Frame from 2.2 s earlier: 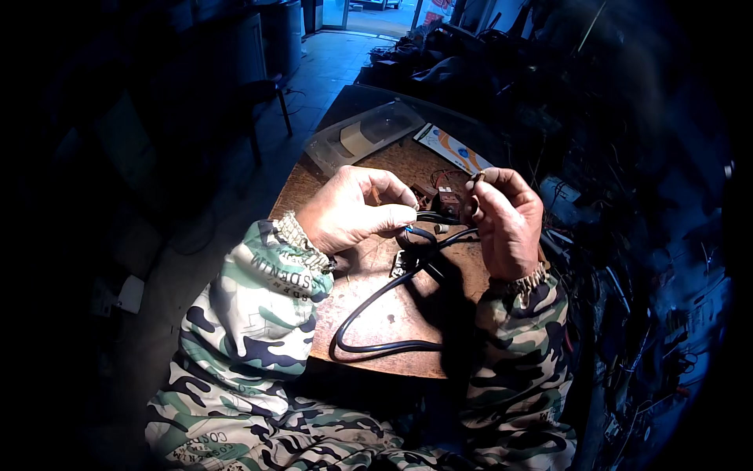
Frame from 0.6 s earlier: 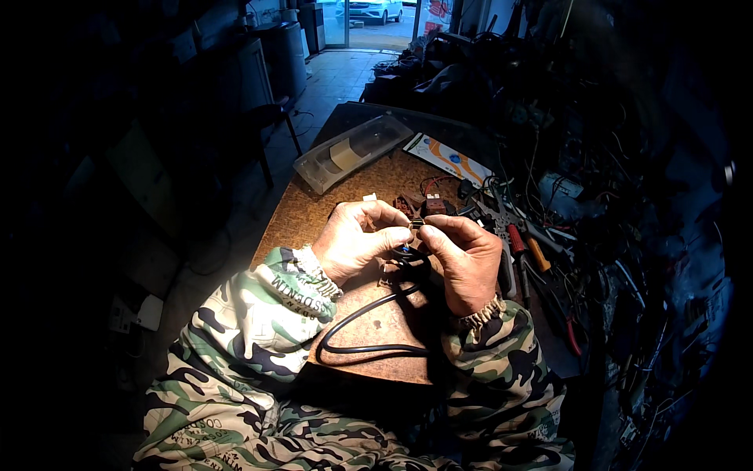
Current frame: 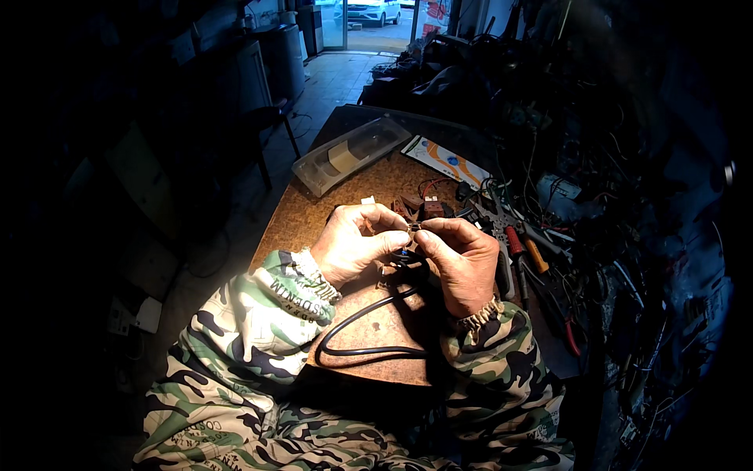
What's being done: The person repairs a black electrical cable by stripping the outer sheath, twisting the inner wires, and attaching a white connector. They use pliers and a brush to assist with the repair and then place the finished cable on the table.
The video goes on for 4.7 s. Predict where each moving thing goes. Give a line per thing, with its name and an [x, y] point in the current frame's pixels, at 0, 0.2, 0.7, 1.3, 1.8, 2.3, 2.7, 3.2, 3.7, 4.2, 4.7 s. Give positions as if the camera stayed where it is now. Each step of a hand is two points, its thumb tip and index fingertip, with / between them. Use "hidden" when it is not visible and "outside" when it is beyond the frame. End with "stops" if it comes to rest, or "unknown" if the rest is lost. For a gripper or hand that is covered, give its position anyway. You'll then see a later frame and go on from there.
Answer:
black electrical cable: [398, 296] [398, 296] [399, 294] [397, 292] [397, 292] [400, 293] [396, 295] [381, 298] [386, 295] [393, 293] [396, 290]
left hand: [406, 239]/[406, 231] [404, 237]/[405, 231] [406, 238]/[409, 231] [405, 239]/[407, 228] [412, 237]/[413, 217] [408, 237]/[410, 225] [403, 243]/[405, 230] [389, 253]/[395, 245] [396, 242]/[402, 236] [410, 243]/[415, 226] [412, 236]/[415, 227]
right hand: [421, 235]/[422, 226] [420, 236]/[421, 226] [422, 235]/[422, 226] [422, 235]/[422, 226] [420, 236]/[421, 229] [420, 238]/[420, 232] [416, 246]/[415, 236] [407, 248]/[401, 244] [415, 239]/[410, 239] [425, 235]/[422, 234] [426, 234]/[423, 230]

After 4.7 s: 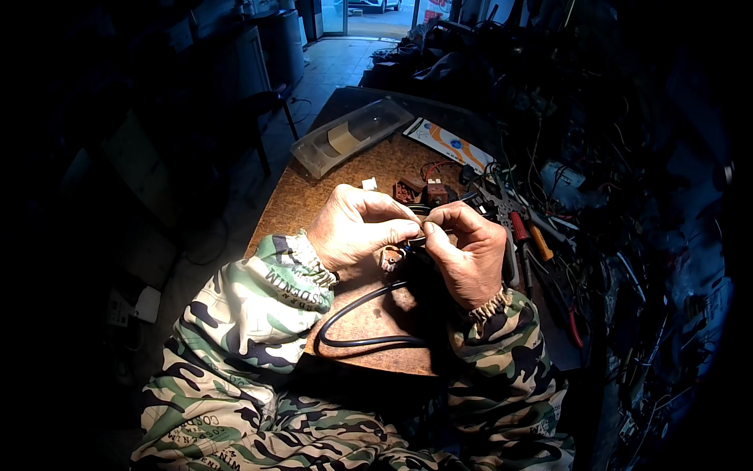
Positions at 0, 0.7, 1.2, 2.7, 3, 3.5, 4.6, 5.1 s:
black electrical cable: [395, 286] [385, 288] [402, 287] [399, 287] [399, 287] [395, 287] [391, 287] [386, 352]
left hand: [412, 230]/[416, 220] [409, 235]/[413, 233] [424, 261]/[426, 251] [429, 253]/[429, 246] [426, 259]/[427, 249] [424, 253]/[427, 245] [410, 228]/[416, 226] [409, 254]/[417, 240]
right hand: [428, 228]/[425, 224] [438, 248]/[432, 221] [438, 264]/[446, 256] [458, 263]/[453, 244] [446, 267]/[441, 252] [449, 263]/[438, 247] [424, 235]/[423, 217] [434, 247]/[428, 250]

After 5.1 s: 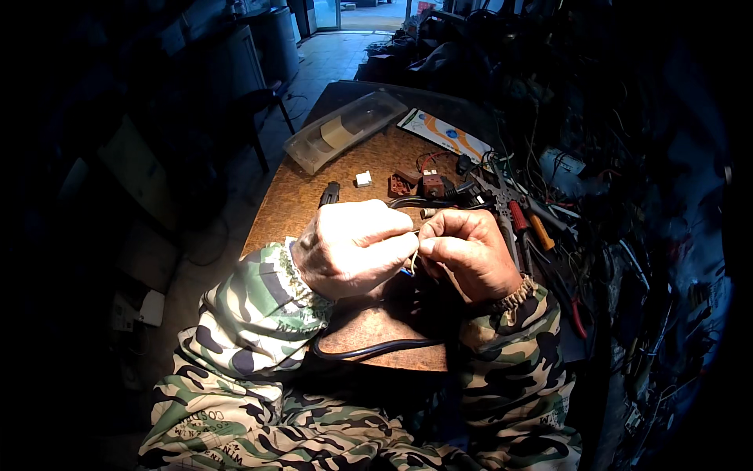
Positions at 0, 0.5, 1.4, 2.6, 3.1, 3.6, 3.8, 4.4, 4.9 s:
black electrical cable: [382, 347] [381, 331] [377, 331] [364, 291] [365, 293] [349, 327] [359, 296] [350, 329] [346, 331]
small brass terminal pin: hidden [414, 195] hidden hidden hidden hidden hidden hidden [369, 261]
left hand: [403, 248]/[410, 235] [422, 216]/[419, 235] [390, 248]/[406, 234] [366, 249]/[366, 229] [357, 235]/[371, 269] [356, 273]/[363, 256] [356, 252]/[359, 247] [347, 265]/[360, 254] [351, 261]/[357, 271]
right hand: [427, 242]/[422, 244] [432, 228]/[437, 220] [414, 238]/[411, 238] [389, 252]/[391, 245] [390, 262]/[390, 248] [374, 263]/[377, 251] [386, 260]/[388, 253] [373, 269]/[376, 259] [378, 270]/[379, 262]

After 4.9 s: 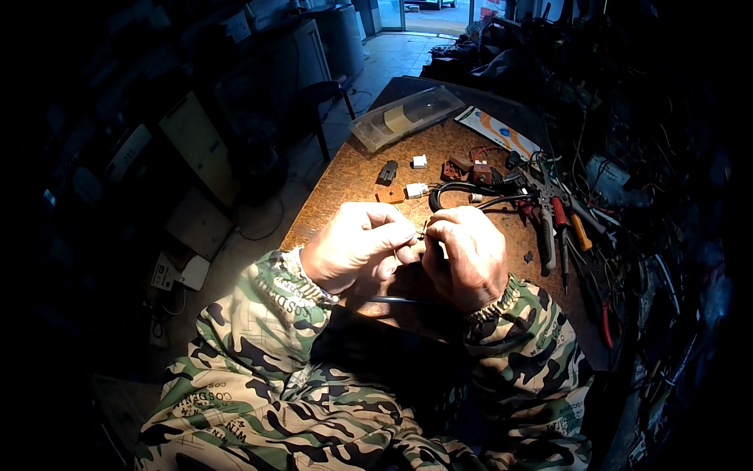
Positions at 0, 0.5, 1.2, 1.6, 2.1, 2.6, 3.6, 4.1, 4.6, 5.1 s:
black electrical cable: [394, 299] [394, 270] [396, 270] [396, 268] [391, 273] [391, 272] [457, 271] [458, 269] [450, 267] [442, 270]
left hand: [406, 226]/[411, 238] [383, 194]/[399, 236] [376, 186]/[390, 218] [401, 233]/[403, 225] [393, 208]/[396, 240] [401, 235]/[392, 225] [480, 204]/[483, 188] [483, 212]/[484, 196] [472, 197]/[475, 193] [474, 220]/[477, 213]
right hand: [433, 238]/[436, 228] [434, 238]/[436, 230] [433, 236]/[436, 229] [428, 238]/[432, 228] [432, 238]/[434, 230] [428, 237]/[432, 230] [504, 196]/[492, 193] [500, 199]/[492, 202] [488, 220]/[498, 182] [488, 223]/[492, 210]

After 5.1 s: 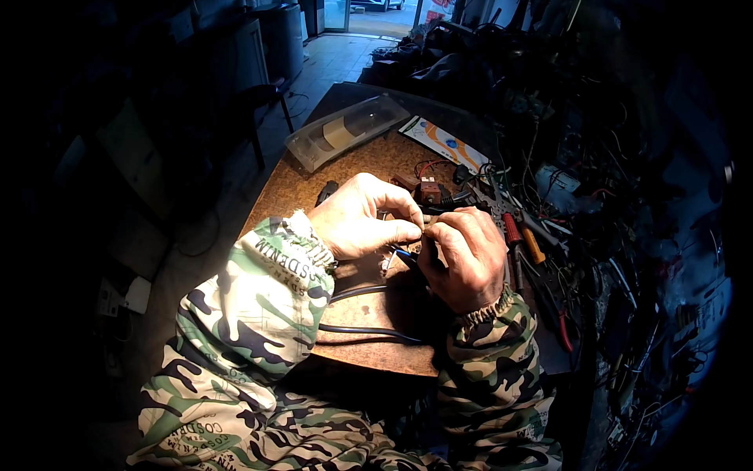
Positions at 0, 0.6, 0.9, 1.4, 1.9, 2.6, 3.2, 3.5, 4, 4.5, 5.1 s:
left hand: [415, 238]/[418, 230] [405, 226]/[411, 222] [409, 235]/[413, 230] [415, 231]/[413, 226] [407, 234]/[409, 228] [403, 227]/[407, 216] [408, 233]/[419, 211] [406, 227]/[414, 211] [403, 228]/[410, 220] [406, 230]/[411, 222] [405, 237]/[407, 232]
right hand: [430, 239]/[433, 227] [428, 240]/[429, 212] [425, 237]/[424, 226] [420, 237]/[429, 221] [422, 233]/[421, 223] [418, 235]/[422, 220] [423, 234]/[427, 225] [423, 234]/[428, 222] [424, 230]/[427, 221] [425, 234]/[427, 212] [423, 238]/[419, 238]

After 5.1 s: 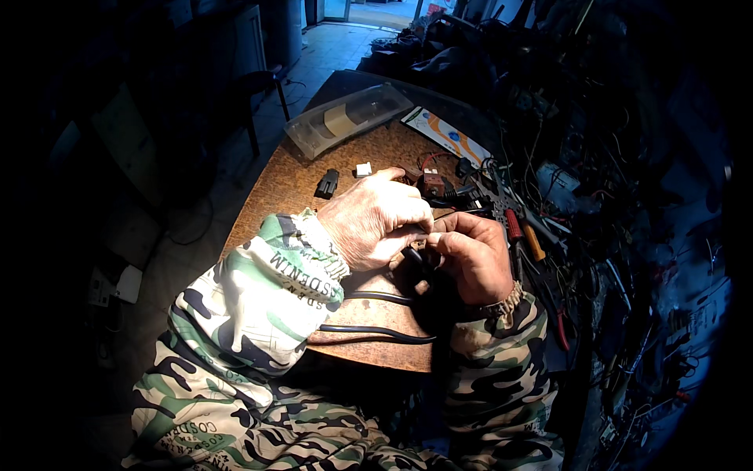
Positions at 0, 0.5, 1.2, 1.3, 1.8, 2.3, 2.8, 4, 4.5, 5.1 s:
left hand: [418, 234]/[420, 229] [417, 228]/[422, 222] [423, 231]/[432, 221] [421, 235]/[429, 219] [413, 244]/[417, 239] [418, 247]/[418, 236] [426, 233]/[418, 228] [428, 234]/[436, 226] [426, 232]/[423, 240] [420, 259]/[418, 247]
right hand: [436, 236]/[431, 236] [431, 230]/[435, 219] [441, 227]/[435, 230] [437, 232]/[435, 230] [424, 248]/[431, 236] [435, 251]/[437, 242] [439, 242]/[442, 236] [448, 234]/[444, 236] [433, 245]/[438, 235] [435, 255]/[436, 251]

